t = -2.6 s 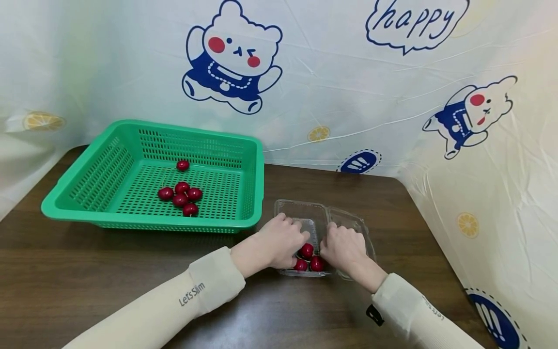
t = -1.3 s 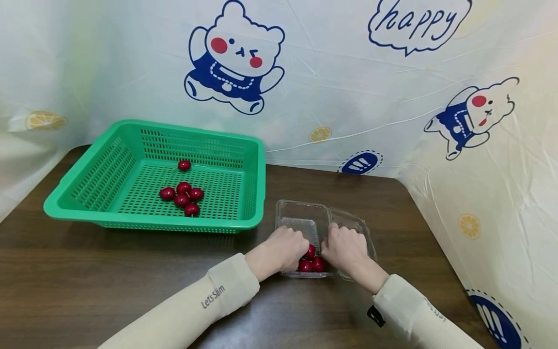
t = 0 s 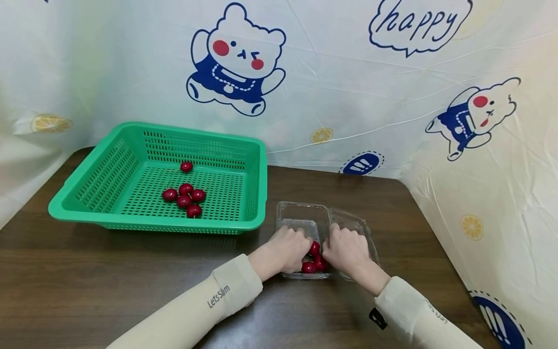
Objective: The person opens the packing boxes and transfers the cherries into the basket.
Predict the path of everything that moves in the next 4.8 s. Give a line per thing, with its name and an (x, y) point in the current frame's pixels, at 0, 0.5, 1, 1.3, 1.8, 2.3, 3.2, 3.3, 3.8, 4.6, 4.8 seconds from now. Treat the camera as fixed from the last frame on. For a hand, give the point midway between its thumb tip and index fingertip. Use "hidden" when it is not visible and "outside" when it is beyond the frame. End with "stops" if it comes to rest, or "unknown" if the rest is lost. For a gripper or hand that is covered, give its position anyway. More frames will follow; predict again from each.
left hand: (293, 255) (293, 255) (296, 252) (298, 248) (301, 229) (295, 218) (286, 200) (283, 198) (268, 189) (236, 183) (227, 185)

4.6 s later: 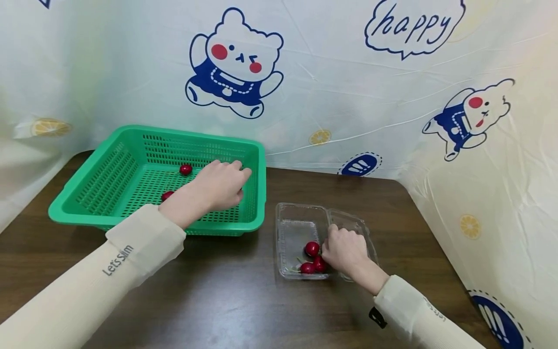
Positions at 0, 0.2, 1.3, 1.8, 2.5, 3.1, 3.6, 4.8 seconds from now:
left hand: (235, 185) (227, 186) (203, 193) (201, 197) (198, 192) (199, 187) (208, 172) (278, 199)

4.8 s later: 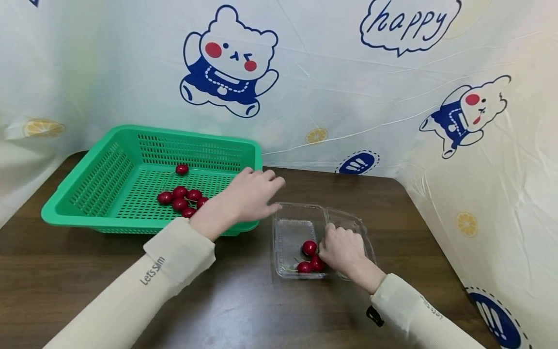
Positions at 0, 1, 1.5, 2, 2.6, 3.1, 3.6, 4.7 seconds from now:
left hand: (274, 198) (305, 240) (306, 246) (304, 245) (302, 246) (303, 246) (299, 249) (300, 225)

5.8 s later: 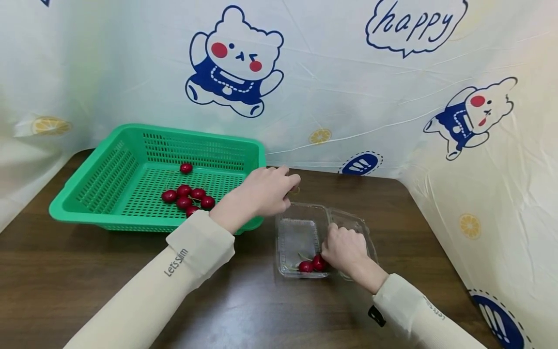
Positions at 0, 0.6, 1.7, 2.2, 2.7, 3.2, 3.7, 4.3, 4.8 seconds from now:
red cherry: hidden (256, 171) (198, 178) (193, 188) (194, 193) (197, 193) stops
left hand: (282, 196) (252, 175) (195, 183) (191, 193) (189, 200) (192, 199) (191, 196) (203, 185) (220, 180)

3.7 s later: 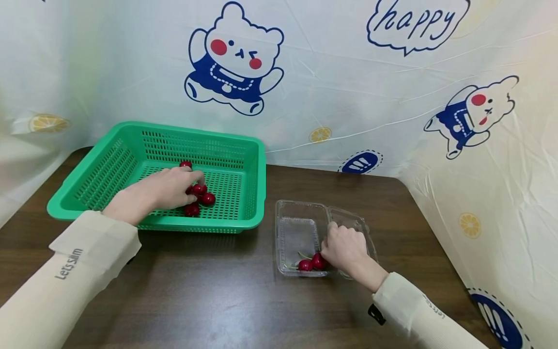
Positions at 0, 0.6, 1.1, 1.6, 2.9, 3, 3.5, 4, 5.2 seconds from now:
left hand: (190, 195) (202, 184) (220, 178) (249, 186) (305, 244) (306, 245) (306, 254) (304, 261) (293, 261)

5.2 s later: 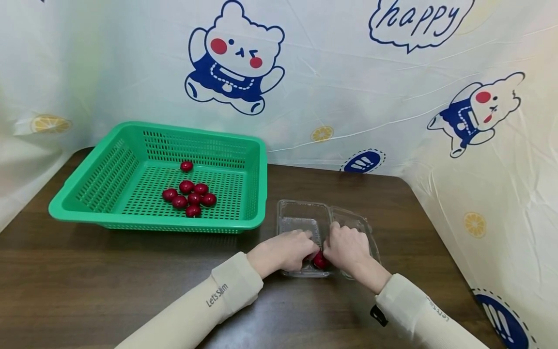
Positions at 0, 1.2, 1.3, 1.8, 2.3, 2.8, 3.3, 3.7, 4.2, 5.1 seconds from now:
red cherry: (308, 260) hidden hidden hidden hidden hidden hidden hidden (245, 174) (188, 176)
left hand: (295, 261) (295, 253) (295, 250) (300, 243) (303, 228) (298, 215) (283, 199) (268, 189) (238, 177) (183, 182)

